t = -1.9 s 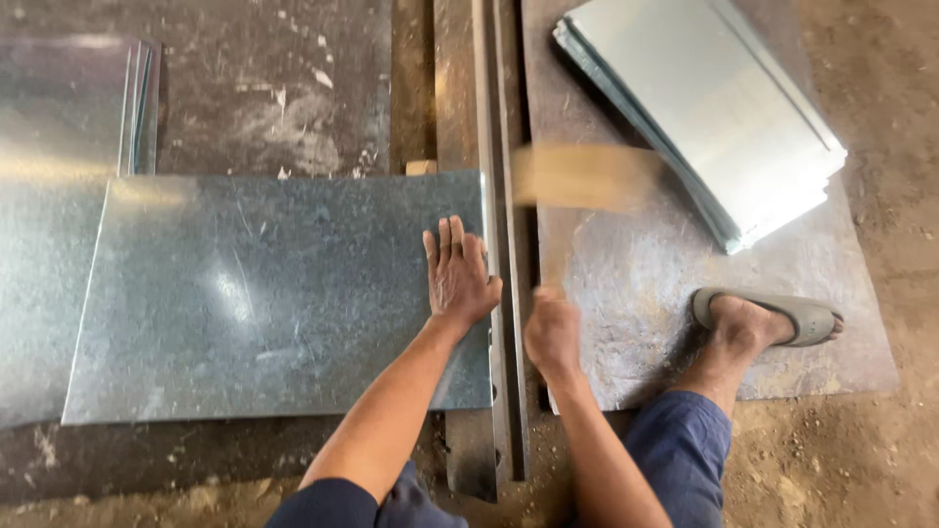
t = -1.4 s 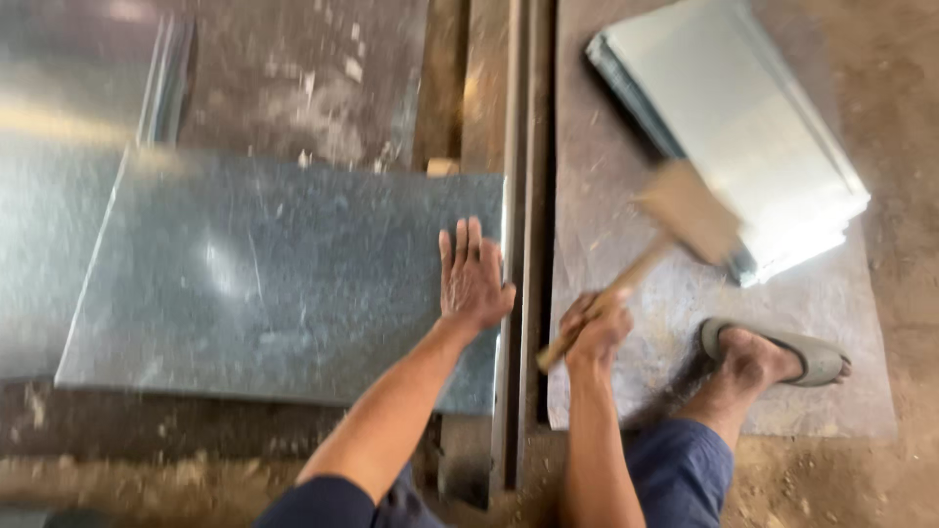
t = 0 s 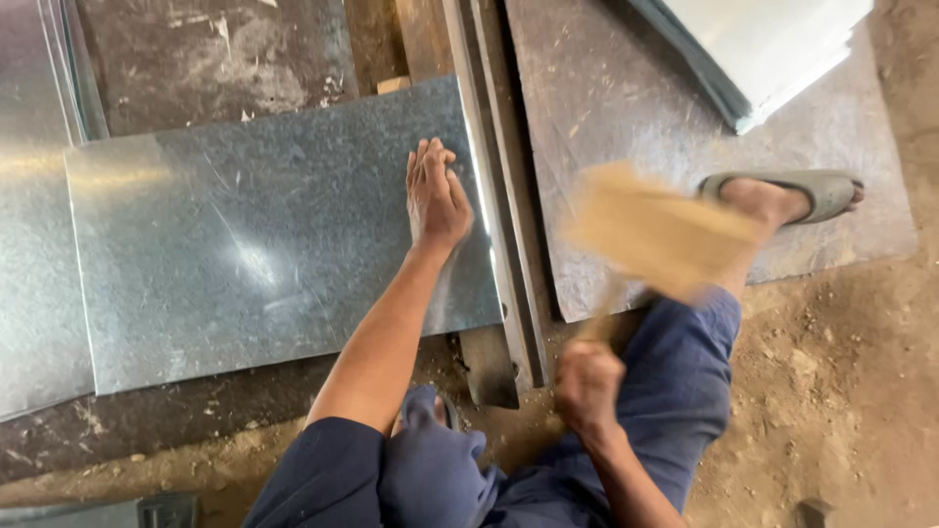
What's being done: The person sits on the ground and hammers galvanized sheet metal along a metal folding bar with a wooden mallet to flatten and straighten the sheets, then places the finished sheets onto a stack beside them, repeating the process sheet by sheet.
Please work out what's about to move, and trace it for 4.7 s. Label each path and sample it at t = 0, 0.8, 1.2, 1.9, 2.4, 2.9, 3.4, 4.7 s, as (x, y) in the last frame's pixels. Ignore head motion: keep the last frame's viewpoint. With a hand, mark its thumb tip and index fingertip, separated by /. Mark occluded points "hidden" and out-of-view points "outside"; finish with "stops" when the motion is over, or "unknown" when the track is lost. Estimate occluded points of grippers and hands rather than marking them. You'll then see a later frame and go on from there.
wooden mallet: (657, 238) (638, 290) (603, 253) (704, 193) (569, 139) (588, 99) (613, 63) (610, 216)
left hand: (447, 170)/(439, 137) (451, 173)/(451, 155) (455, 175)/(450, 149) (446, 172)/(450, 155) (454, 170)/(447, 135) (446, 175)/(445, 136) (446, 172)/(445, 132) (448, 175)/(452, 136)
right hand: (574, 339)/(573, 362) (572, 395)/(572, 412) (590, 379)/(574, 405) (600, 312)/(577, 329) (565, 255)/(556, 281) (554, 230)/(543, 248) (567, 174)/(552, 204) (598, 327)/(579, 355)

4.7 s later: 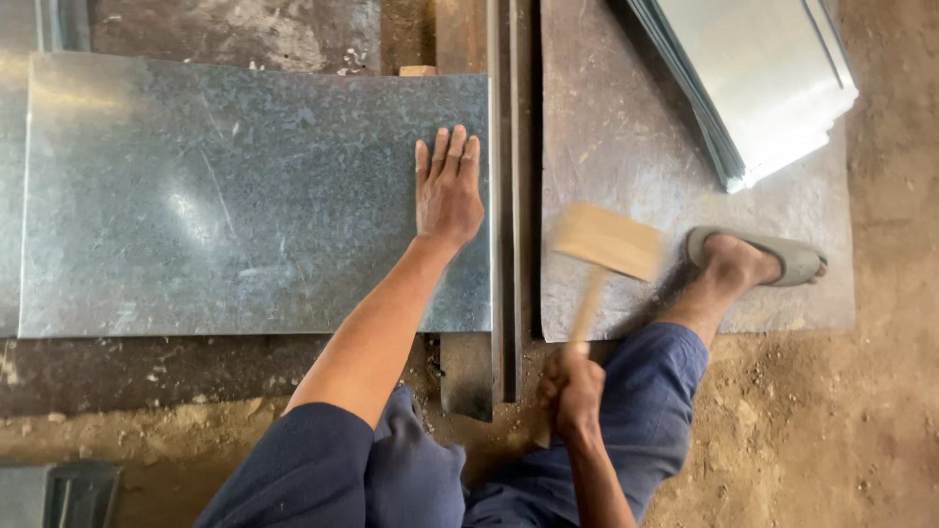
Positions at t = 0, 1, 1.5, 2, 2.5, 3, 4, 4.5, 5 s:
wooden mallet: (606, 246) (575, 297) (577, 307) (577, 307) (577, 307) (577, 307) (574, 313) (533, 336) (756, 455)
galvanized metal sheet: (257, 202) (277, 205) (322, 223) (455, 199) (370, 163) (390, 175) (377, 181) (392, 269) (371, 165)
left hand: (458, 174)/(469, 137) (410, 285)/(411, 290) (318, 318)/(324, 325) (337, 204)/(332, 207) (254, 164)/(215, 143) (483, 208)/(451, 156) (486, 205)/(492, 171) (482, 215)/(495, 179) (482, 202)/(486, 175)
right hand: (575, 350)/(552, 375) (550, 345)/(566, 370) (514, 268)/(524, 306) (553, 317)/(555, 333) (485, 270)/(495, 299) (488, 279)/(494, 311) (549, 408)/(544, 430) (516, 466)/(516, 471) (605, 499)/(571, 475)

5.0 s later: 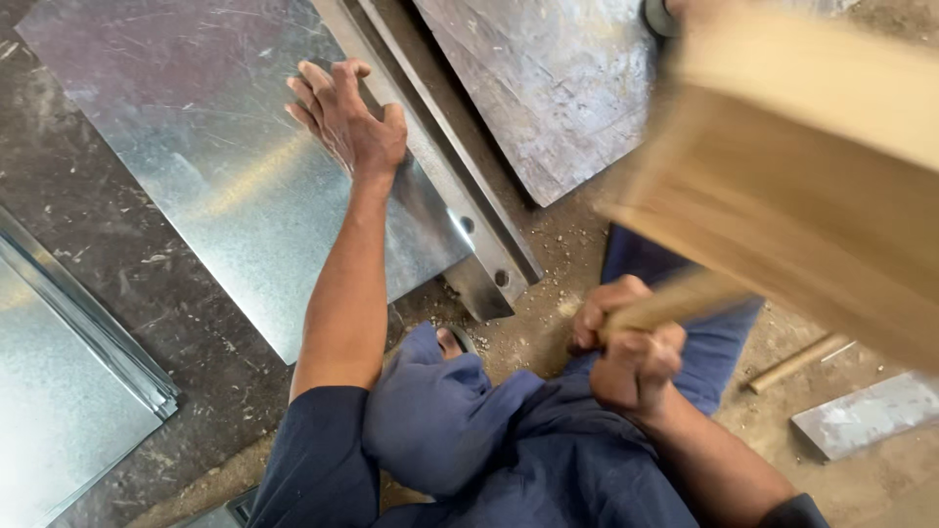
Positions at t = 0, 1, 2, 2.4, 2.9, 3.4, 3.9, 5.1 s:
wooden mallet: (778, 191) (531, 185) (608, 169) (514, 190) (452, 91) outside outside outside
galvanized metal sheet: (242, 147) (242, 147) (247, 150) (253, 134) (257, 163) (242, 158) stops
left hand: (385, 104)/(364, 73) (382, 109)/(360, 78) (379, 108)/(360, 77) (382, 103)/(357, 67) (351, 52)/(283, 0) (356, 54)/(293, 7) stops
right hand: (626, 326)/(593, 318) (575, 304)/(572, 333) (583, 298)/(572, 322) (550, 282)/(566, 314) (502, 168)/(522, 205) outside outside outside

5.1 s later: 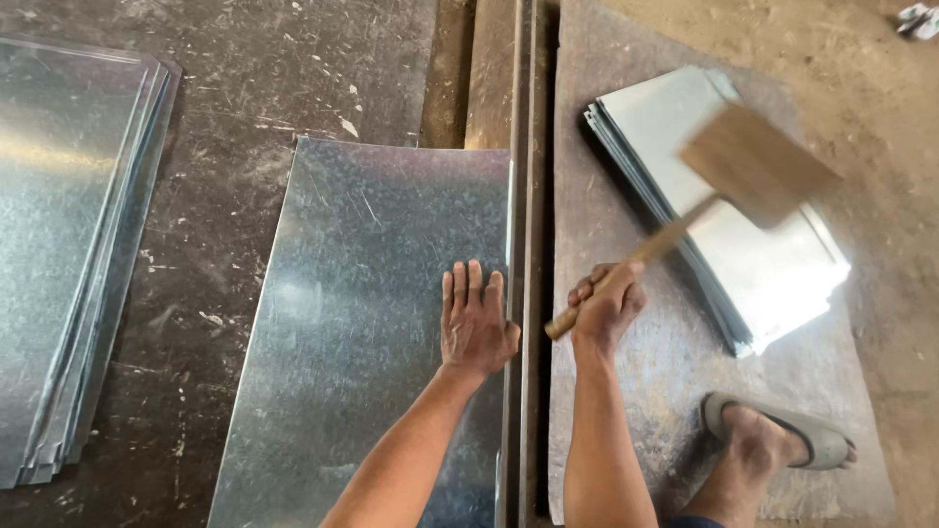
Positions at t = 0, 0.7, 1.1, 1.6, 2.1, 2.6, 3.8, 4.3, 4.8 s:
wooden mallet: (753, 169) (570, 175) (603, 160) (622, 255) (616, 350) (763, 480) hidden hidden (600, 303)
galvanized metal sheet: (379, 334) (379, 333) (377, 334) (389, 335) (388, 324) (385, 313) (393, 319) (400, 320) (402, 328)
left hand: (506, 323)/(492, 272) (506, 315)/(491, 268) (511, 313)/(492, 265) (466, 312)/(464, 277) (460, 316)/(457, 282) (461, 314)/(461, 283) (457, 304)/(451, 267) stops
right hand: (602, 265)/(576, 280) (573, 260)/(564, 278) (586, 272)/(571, 292) (579, 386)/(569, 408) (583, 474)/(568, 485) outside unknown

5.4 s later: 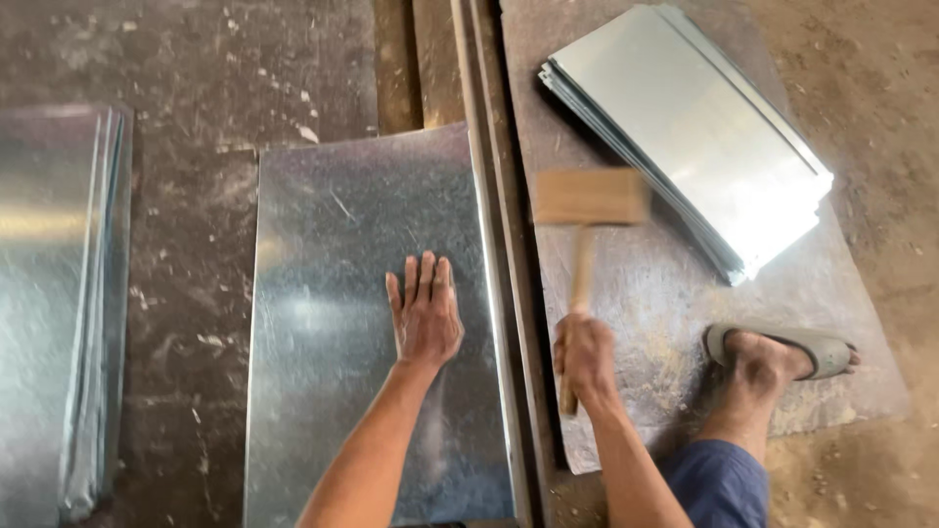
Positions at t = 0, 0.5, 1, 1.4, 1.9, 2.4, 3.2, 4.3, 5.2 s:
wooden mallet: (590, 202) (539, 168) (667, 195) (558, 321) (678, 428) (684, 459) (619, 474) (648, 389) (558, 306)
galvanized metal sheet: (374, 326) (375, 328) (373, 327) (377, 306) (373, 339) (371, 357) (379, 364) (378, 347) (375, 319)
left hand: (451, 289)/(442, 258) (448, 289)/(441, 260) (447, 285)/(439, 257) (452, 288)/(445, 259) (451, 291)/(444, 262) (447, 288)/(444, 256) (451, 286)/(444, 258) (475, 291)/(467, 254) (471, 293)/(466, 255)
right hand: (566, 317)/(556, 333) (553, 267)/(549, 283) (585, 296)/(570, 316) (609, 429)/(592, 450) outside outside outside (619, 496)/(598, 509) (603, 402)/(590, 425)

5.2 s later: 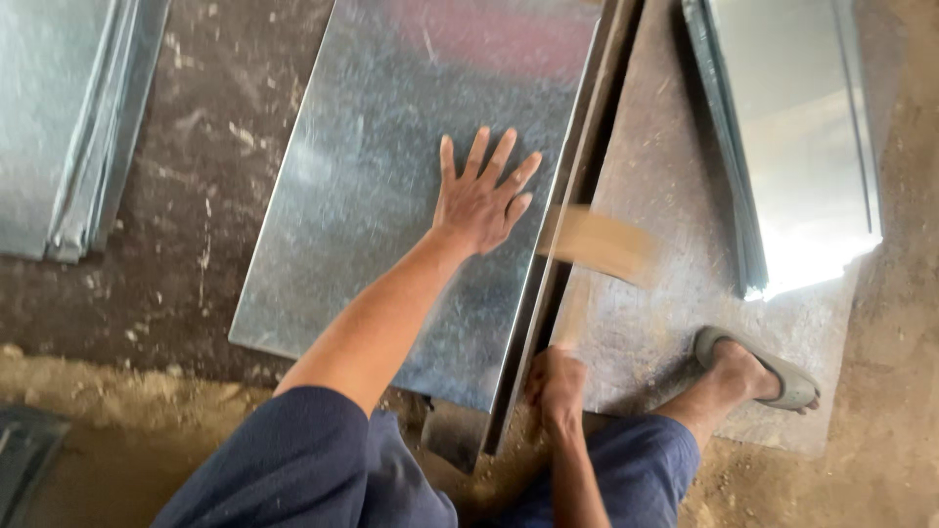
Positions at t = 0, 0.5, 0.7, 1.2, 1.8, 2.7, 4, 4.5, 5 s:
wooden mallet: (596, 248) (750, 265) (701, 207) (637, 147) (653, 108) (650, 80) hidden (637, 273) (637, 273)
galvanized metal sheet: (418, 183) (417, 188) (418, 184) (412, 188) (415, 189) (412, 192) (493, 280) (324, 245) (337, 188)
left hand: (527, 198)/(536, 158) (526, 191)/(534, 152) (526, 194)/(534, 154) (524, 194)/(532, 152) (525, 196)/(530, 155) (522, 194)/(528, 153) (296, 185)/(286, 198) (66, 141)/(25, 127) (477, 251)/(492, 210)
right hand: (598, 349)/(576, 364) (642, 307)/(613, 318) (622, 284)/(599, 297) (603, 236)/(584, 259) (617, 195)/(595, 218) (614, 165)/(588, 197) (576, 386)/(555, 350) (518, 355)/(509, 388) (507, 288)/(514, 329)

